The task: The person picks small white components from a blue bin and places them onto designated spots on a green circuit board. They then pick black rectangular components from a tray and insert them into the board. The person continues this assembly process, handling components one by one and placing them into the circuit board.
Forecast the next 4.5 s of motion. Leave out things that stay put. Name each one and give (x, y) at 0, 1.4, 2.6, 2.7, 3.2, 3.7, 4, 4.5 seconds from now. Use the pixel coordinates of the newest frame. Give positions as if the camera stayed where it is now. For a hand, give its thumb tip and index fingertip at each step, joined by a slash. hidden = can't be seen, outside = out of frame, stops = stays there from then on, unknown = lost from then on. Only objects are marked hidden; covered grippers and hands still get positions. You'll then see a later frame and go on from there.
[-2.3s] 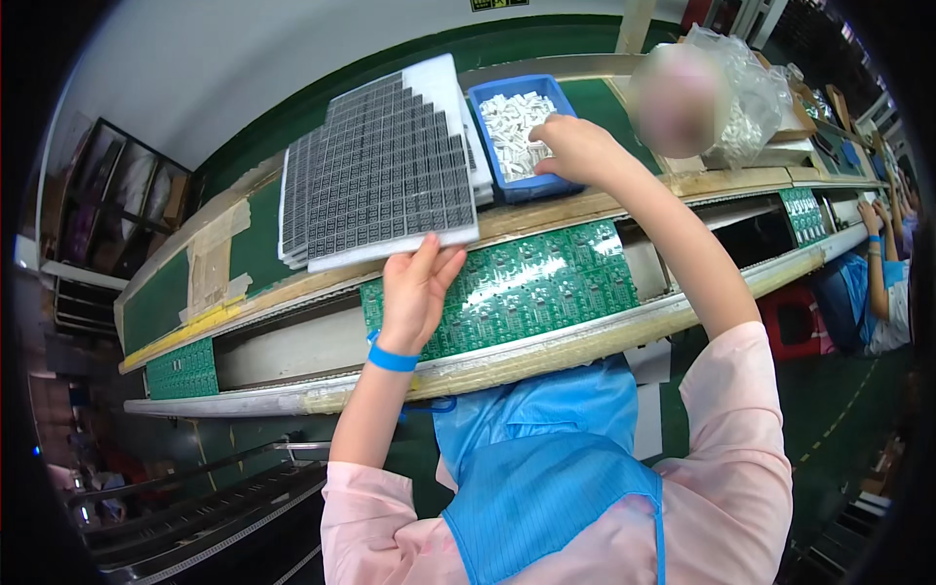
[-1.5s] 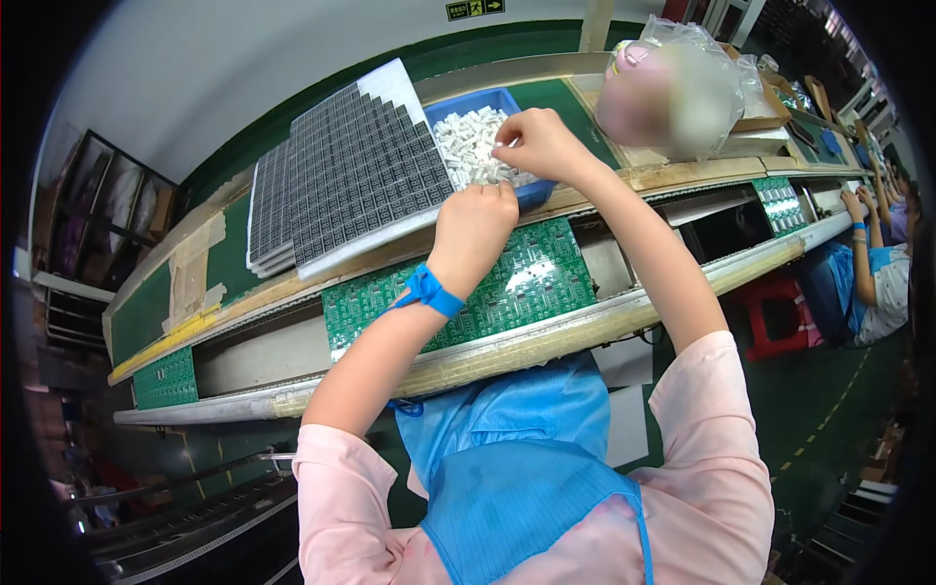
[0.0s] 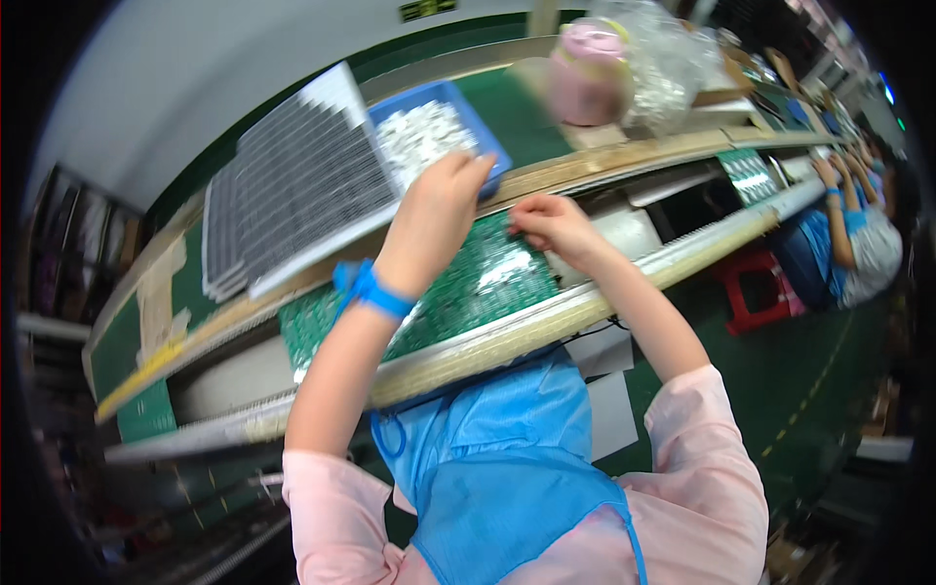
small white connector: hidden (454, 235) (451, 259) (451, 258) (451, 261) (447, 266) stops
left hand: (476, 185)/(487, 163) (424, 290)/(423, 277) (430, 284)/(418, 273) (430, 279)/(414, 265) (424, 292)/(420, 274) (422, 291)/(422, 279) (419, 295)/(420, 286) (415, 296)/(415, 286)
right hand: (512, 216)/(507, 217) (457, 244)/(446, 228) (467, 270)/(454, 256) (467, 268)/(453, 255) (465, 272)/(452, 257) (458, 280)/(447, 262) (470, 272)/(442, 242) (479, 220)/(470, 218)

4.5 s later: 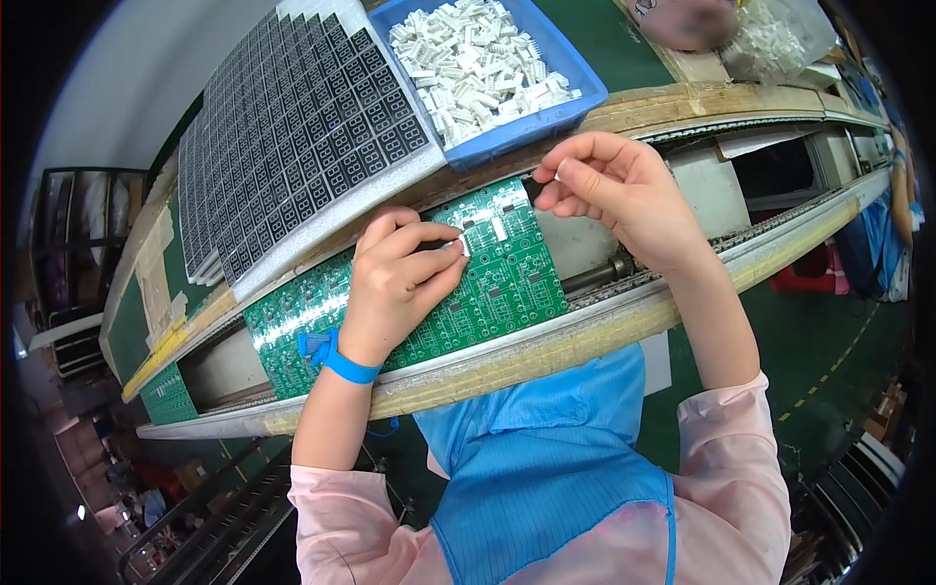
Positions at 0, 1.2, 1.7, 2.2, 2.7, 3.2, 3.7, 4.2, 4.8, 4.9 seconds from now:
small white connector: (559, 175) (539, 182) (534, 181) (538, 193) (529, 181) (533, 181) (531, 180) (532, 181) (542, 271) (542, 280)
left hand: (456, 261)/(456, 250) (457, 260)/(456, 253) (446, 259)/(450, 249) (439, 260)/(443, 251) (445, 262)/(449, 250) (445, 258)/(445, 247) (441, 259)/(449, 246) (453, 263)/(456, 233) (460, 64)/(464, 70) (469, 54)/(474, 61)
right hand: (555, 170)/(537, 162) (539, 189)/(520, 173) (533, 189)/(513, 172) (534, 177)/(514, 175) (528, 194)/(503, 170) (531, 197)/(511, 175) (530, 193)/(508, 175) (532, 197)/(513, 169) (557, 275)/(531, 257) (557, 286)/(533, 267)

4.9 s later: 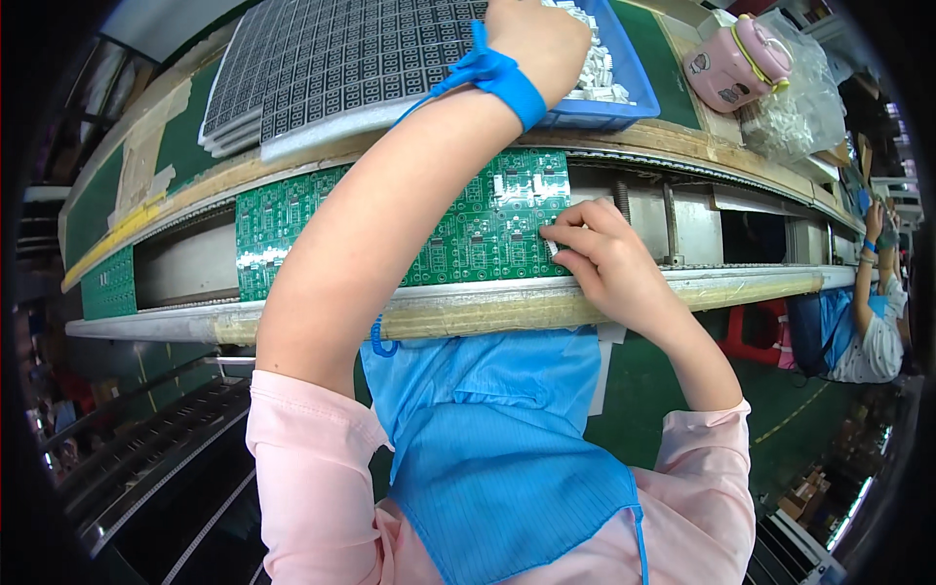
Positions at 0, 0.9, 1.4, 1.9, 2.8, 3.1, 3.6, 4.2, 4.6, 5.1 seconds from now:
green circuit board: (494, 219) (494, 219) (494, 219) (494, 219) (494, 219) (494, 219) (483, 210) (530, 220) stops
small white connector: (553, 247) (543, 250) (544, 253) (565, 254) (608, 256) stops
small white connector: hidden hidden (498, 186) (494, 232) (537, 252) (541, 253) (568, 253) stops
small white connector: hidden hidden hidden hidden hidden hidden (564, 6) (538, 178) (531, 175) (526, 176)
left hand: (555, 45)/(552, 53) (586, 36)/(580, 43) (497, 201)/(514, 180) (486, 245)/(490, 226) (468, 261)/(478, 252) (471, 261)/(479, 253) (397, 261)/(431, 164) (564, 46)/(577, 28) (561, 60)/(560, 56) (565, 50)/(572, 50)
right hand: (564, 256)/(549, 233) (569, 256)/(554, 233) (567, 260)/(553, 239) (563, 267)/(545, 243) (515, 61)/(533, 47) (540, 48)/(536, 40) (573, 16)/(568, 9) (545, 187)/(536, 169) stops

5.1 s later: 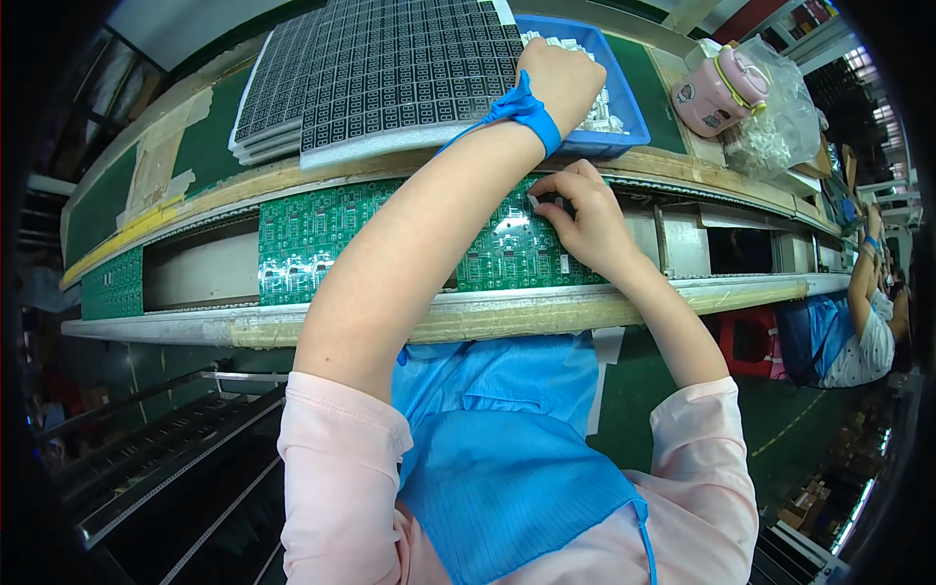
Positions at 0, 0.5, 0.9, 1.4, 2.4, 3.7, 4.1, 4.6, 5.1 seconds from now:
small white connector: hidden hidden hidden hidden (578, 115) (556, 245) (568, 244) (606, 215) (604, 218)
left hand: (567, 85)/(573, 85) (584, 162)/(594, 142) (459, 217)/(465, 203) (463, 227)/(466, 207) (470, 221)/(476, 207) stops
right hand: (544, 209)/(537, 192) (536, 214)/(535, 209) (544, 155)/(551, 147) (546, 104)/(552, 89) (595, 123)/(590, 111) (566, 254)/(560, 240) (576, 253)/(570, 239) (610, 227)/(608, 211) (612, 231)/(610, 215)

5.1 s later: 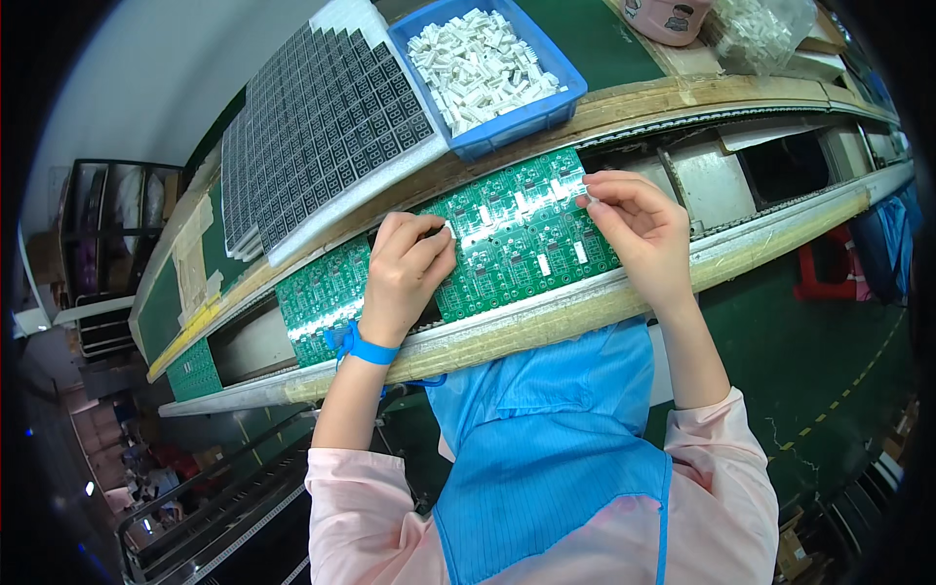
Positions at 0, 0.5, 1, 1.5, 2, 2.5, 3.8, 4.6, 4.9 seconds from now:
small white connector: (584, 193) (582, 196) (523, 269) (522, 258) (520, 259) hidden (510, 275) stops
small white connector: hidden hidden hidden hidden hidden hidden (498, 66) (500, 72) (488, 236)
left hand: (447, 242)/(448, 235) (459, 246)/(454, 224) (483, 75)/(480, 78) (501, 66)/(508, 65) (500, 60)/(509, 61) (461, 175)/(464, 145) (427, 251)/(424, 238) (410, 231)/(411, 203) (477, 51)/(479, 47)
right hand: (594, 207)/(585, 190) (591, 211)/(582, 198) (542, 271)/(524, 253) (540, 265)/(528, 252) (540, 261)/(528, 254) (537, 276)/(530, 269) (488, 71)/(489, 62) (489, 85)/(482, 68) (502, 239)/(488, 228)

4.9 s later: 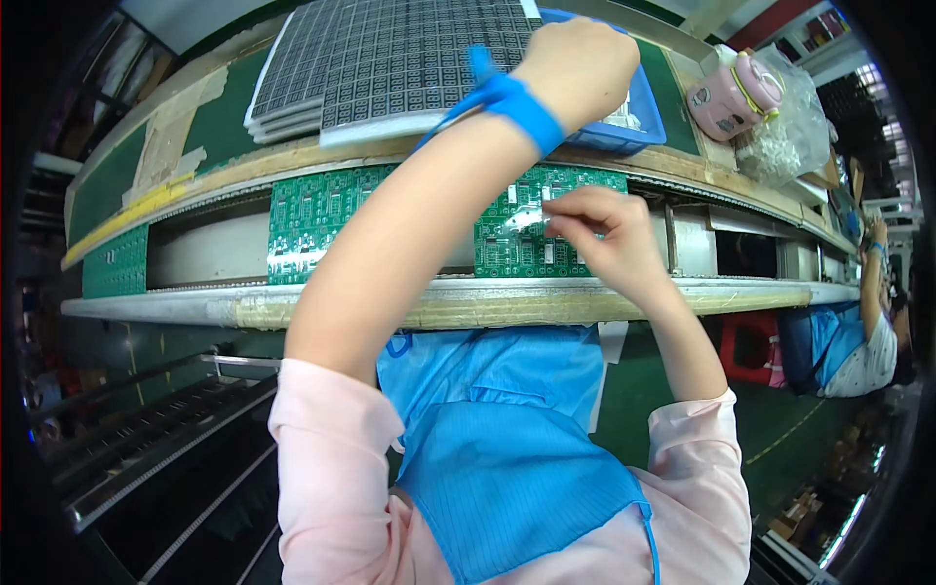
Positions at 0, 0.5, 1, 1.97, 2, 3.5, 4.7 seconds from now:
small white connector: (547, 214) (534, 253) (527, 236) (526, 249) (526, 248) (518, 243) (525, 248)
left hand: (610, 74)/(606, 71) (586, 83)/(591, 87) (587, 91)/(594, 96) (478, 265)/(485, 250) (477, 265)/(483, 251) (469, 270)/(473, 260) (467, 272)/(474, 261)
right hand: (559, 221)/(550, 207) (532, 263)/(536, 251) (539, 252)/(532, 240) (531, 260)/(528, 237) (532, 261)/(529, 241) (525, 265)/(514, 252) (533, 258)/(526, 238)

